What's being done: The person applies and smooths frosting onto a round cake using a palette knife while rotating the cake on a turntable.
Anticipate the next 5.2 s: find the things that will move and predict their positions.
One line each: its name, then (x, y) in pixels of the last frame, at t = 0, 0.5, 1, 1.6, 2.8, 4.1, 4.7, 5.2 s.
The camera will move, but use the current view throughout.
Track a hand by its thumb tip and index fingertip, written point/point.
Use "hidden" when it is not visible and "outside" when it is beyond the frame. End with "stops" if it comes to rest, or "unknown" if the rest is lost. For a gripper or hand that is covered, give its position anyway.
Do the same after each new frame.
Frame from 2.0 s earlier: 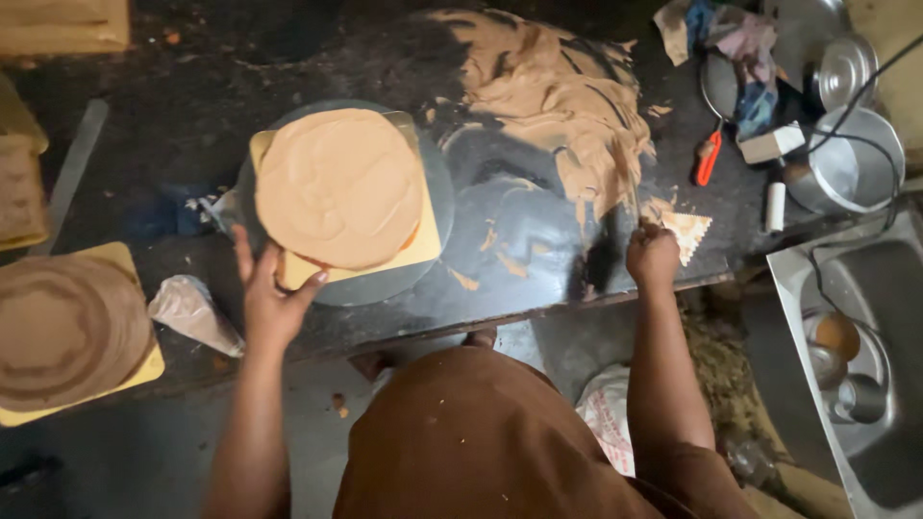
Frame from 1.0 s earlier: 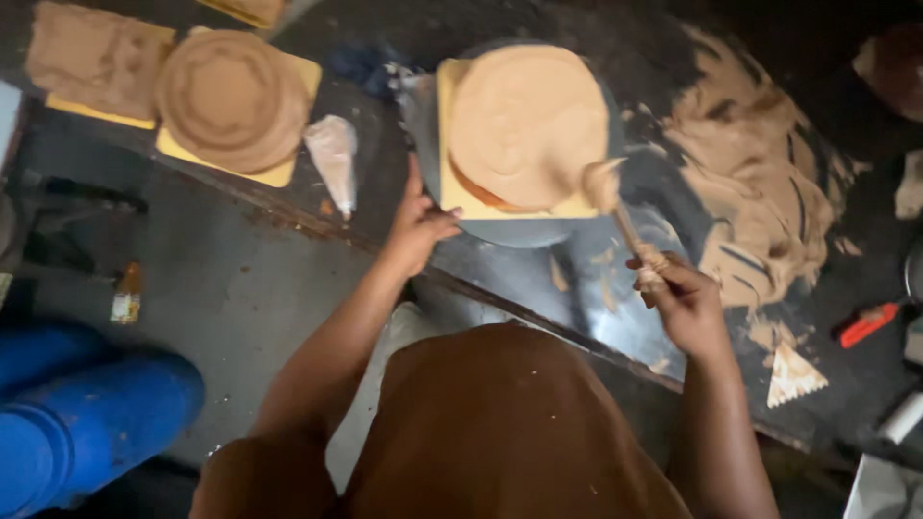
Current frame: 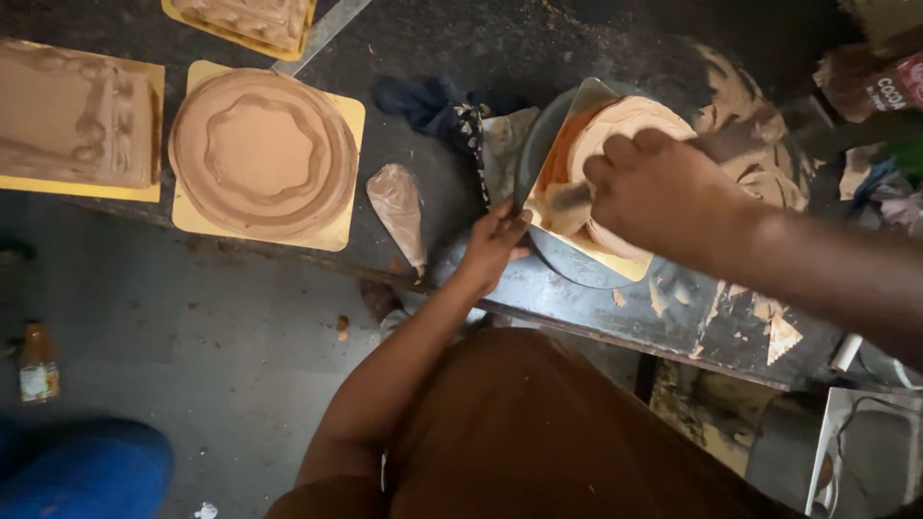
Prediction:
round frosted cake on gold board: (613, 166) (615, 166) (607, 191) (609, 191) (634, 190) (585, 168) (619, 174) (613, 179)
round grey turntable: (609, 187) (609, 189) (607, 188) (606, 187) (614, 193) (579, 180) (598, 184) (598, 184)
frosting-coated palette knife: (663, 164) (679, 173) (689, 121) (697, 108) (797, 53) (723, 296) (634, 254) (723, 205)
left hand: (526, 216)/(525, 197) (523, 204)/(526, 196) (527, 175)/(531, 162) (528, 154)/(536, 152) (523, 194)/(499, 173) (514, 250)/(488, 209) (529, 237)/(499, 202) (535, 244)/(510, 206)
right hand: (658, 220)/(641, 210) (644, 217)/(625, 201) (662, 195)/(634, 177) (640, 180)/(584, 171) (832, 79)/(843, 82) (734, 307)/(721, 300) (650, 286)/(650, 276) (748, 227)/(747, 222)

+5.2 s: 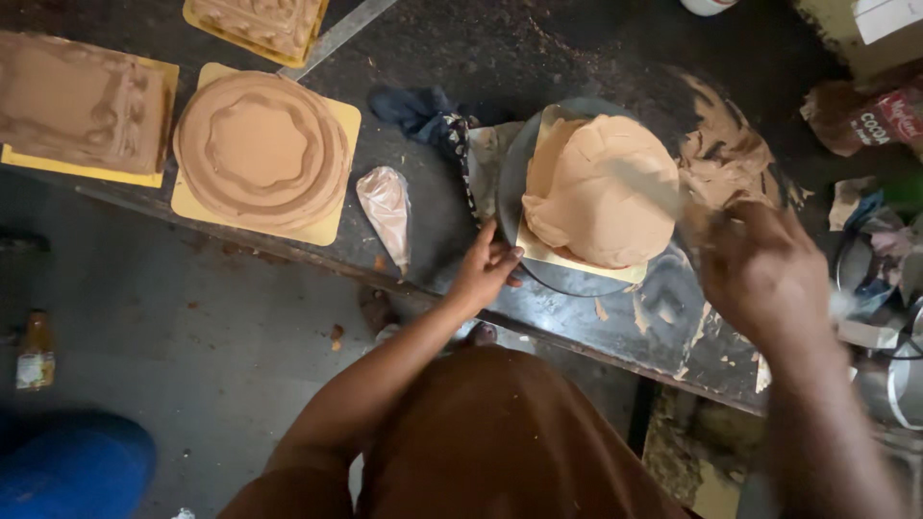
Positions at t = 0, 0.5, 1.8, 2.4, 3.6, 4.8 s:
frosting-coated palette knife: (692, 213) (599, 164) (643, 183) (653, 148) (659, 135) (704, 60)
left hand: (520, 253)/(499, 216) (515, 241)/(507, 207) (503, 190)/(500, 175) (505, 176)/(505, 169) (513, 140)/(512, 143) (536, 272)/(519, 219)
right hand: (715, 235)/(714, 231) (575, 221)/(551, 224) (591, 247)/(601, 238) (607, 209)/(603, 202) (612, 192)/(609, 188) (621, 114)/(623, 108)

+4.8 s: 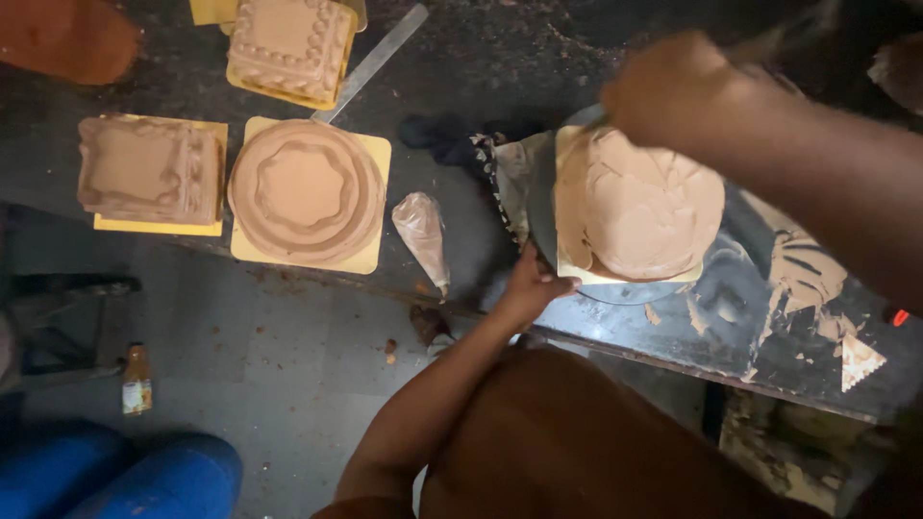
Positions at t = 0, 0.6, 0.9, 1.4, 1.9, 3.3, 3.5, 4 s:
round frosted cake on gold board: (643, 202) (599, 198) (596, 196) (579, 190) (595, 193) (611, 191) stops
round grey turntable: (623, 205) (591, 199) (596, 200) (581, 193) (590, 198) (607, 200) stops
frosting-coated palette knife: (728, 55) (879, 286) (787, 313) (792, 267) (787, 277) (654, 180) (660, 167) (640, 158)
left hand: (573, 284)/(551, 231) (516, 252)/(496, 214) (528, 250)/(518, 215) (524, 259)/(503, 231) (520, 254)/(496, 219) (537, 240)/(531, 209) (534, 231)/(534, 205) (528, 207)/(541, 208)
right hand: (643, 120)/(645, 114) (885, 268)/(890, 289) (801, 327)/(796, 335) (797, 282)/(790, 278) (805, 294)/(784, 293) (617, 229)/(608, 217) (616, 220)/(581, 209) (607, 223)/(589, 213)

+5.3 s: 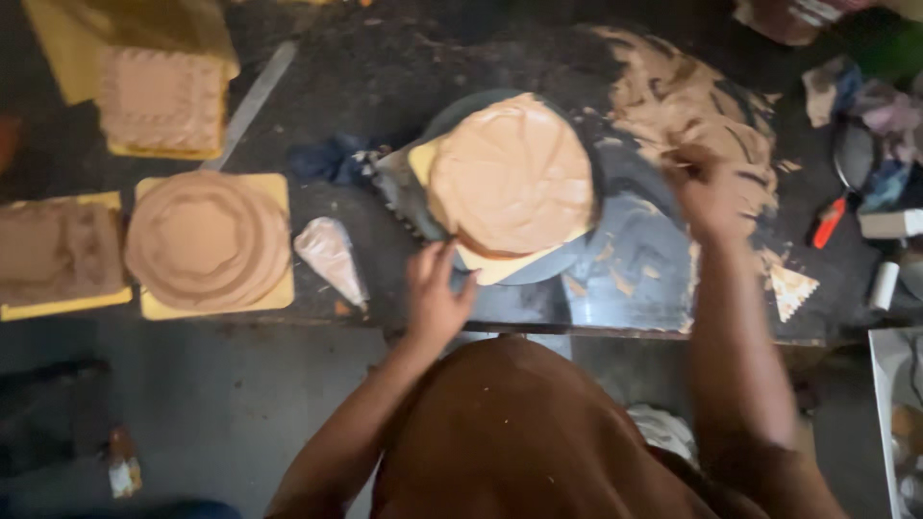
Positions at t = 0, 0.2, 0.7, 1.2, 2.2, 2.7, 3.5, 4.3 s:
round grey turntable: (500, 187) (519, 184) (517, 188) (516, 187) (515, 188) (514, 191) (503, 187) (508, 185)
frosting-coated palette knife: (678, 166) (633, 131) (611, 120) (601, 119) (599, 112) (600, 112) (705, 253) (690, 227)
left hand: (477, 271)/(454, 239) (482, 265)/(457, 232) (475, 256)/(446, 218) (486, 254)/(454, 211) (475, 252)/(451, 211) (478, 252)/(458, 212) (456, 265)/(432, 245) (468, 272)/(445, 258)
right hand: (664, 164)/(664, 158) (636, 171)/(633, 157) (614, 125)/(607, 99) (603, 122)/(589, 98) (608, 115)/(593, 97) (604, 119)/(587, 98) (720, 268)/(720, 262) (694, 223)/(682, 224)

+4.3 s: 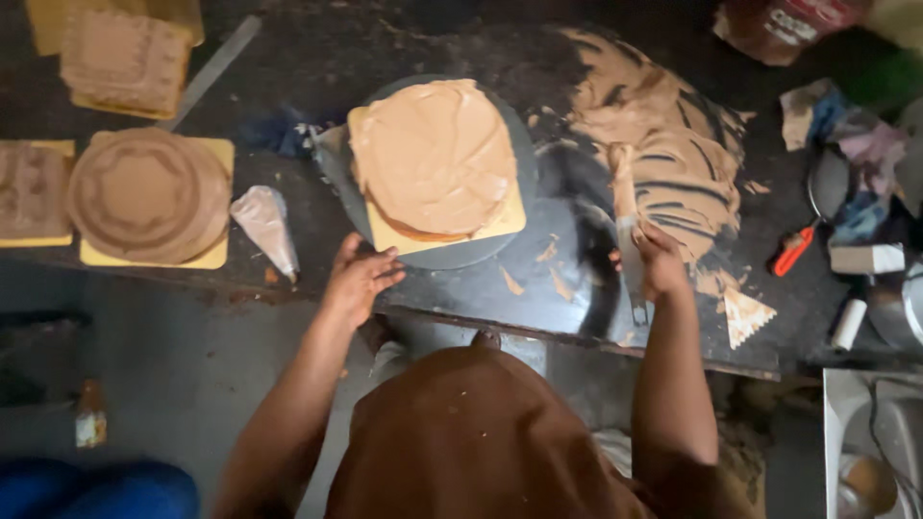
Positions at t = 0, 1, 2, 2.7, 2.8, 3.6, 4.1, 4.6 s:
frosting-coated palette knife: (629, 235) (381, 130) (341, 124) (560, 19) (672, 147) (647, 273) (700, 204) (634, 222)
left hand: (388, 254)/(369, 239) (402, 255)/(400, 232) (391, 228)/(393, 224) (380, 223)/(386, 219) (370, 221)/(376, 214) (351, 198)/(357, 193) (344, 203)/(357, 201) (347, 204)/(356, 191)
right hand: (633, 231)/(623, 231) (364, 162)/(366, 155) (330, 179)/(332, 174) (613, 61)/(616, 38) (700, 156)/(708, 145) (623, 299)/(629, 305) (691, 213)/(701, 200) (642, 243)/(638, 219)

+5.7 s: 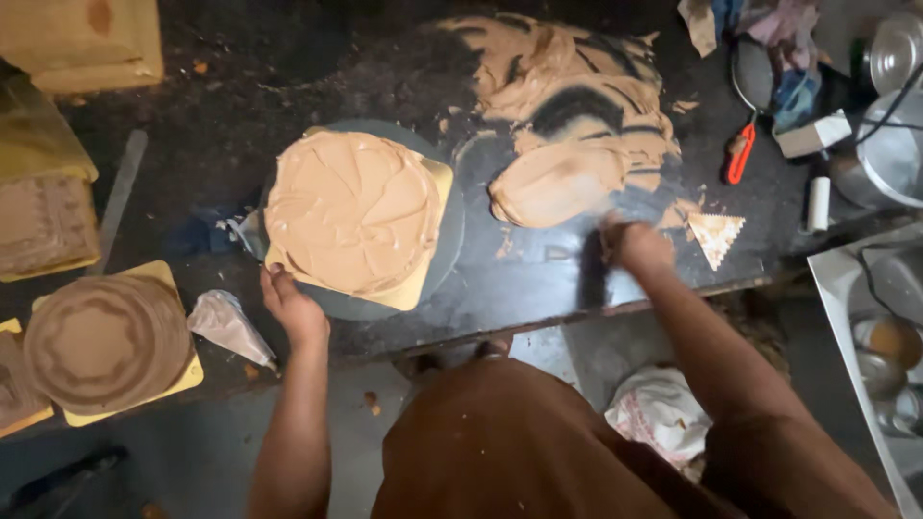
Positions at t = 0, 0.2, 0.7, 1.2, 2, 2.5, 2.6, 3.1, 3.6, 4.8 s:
frosting-coated palette knife: (606, 213) (537, 223) (574, 199) (637, 204) (577, 194) (678, 193) (656, 195) (541, 249) (646, 184) (569, 271)
left hand: (276, 264)/(284, 251) (275, 258)/(276, 242) (279, 259)/(283, 244) (274, 265)/(280, 250) (282, 272)/(293, 272) (272, 257)/(284, 246) (270, 258)/(282, 244) (273, 256)/(283, 250) (276, 267)/(279, 253) (344, 304)/(307, 298)
right hand: (605, 240)/(621, 232) (552, 245)/(552, 241) (565, 217)/(567, 228) (632, 228)/(645, 235) (585, 225)/(591, 220) (673, 219)/(674, 215) (650, 234)/(657, 233) (567, 269)/(560, 270) (643, 208)/(652, 195) (594, 294)/(590, 286)

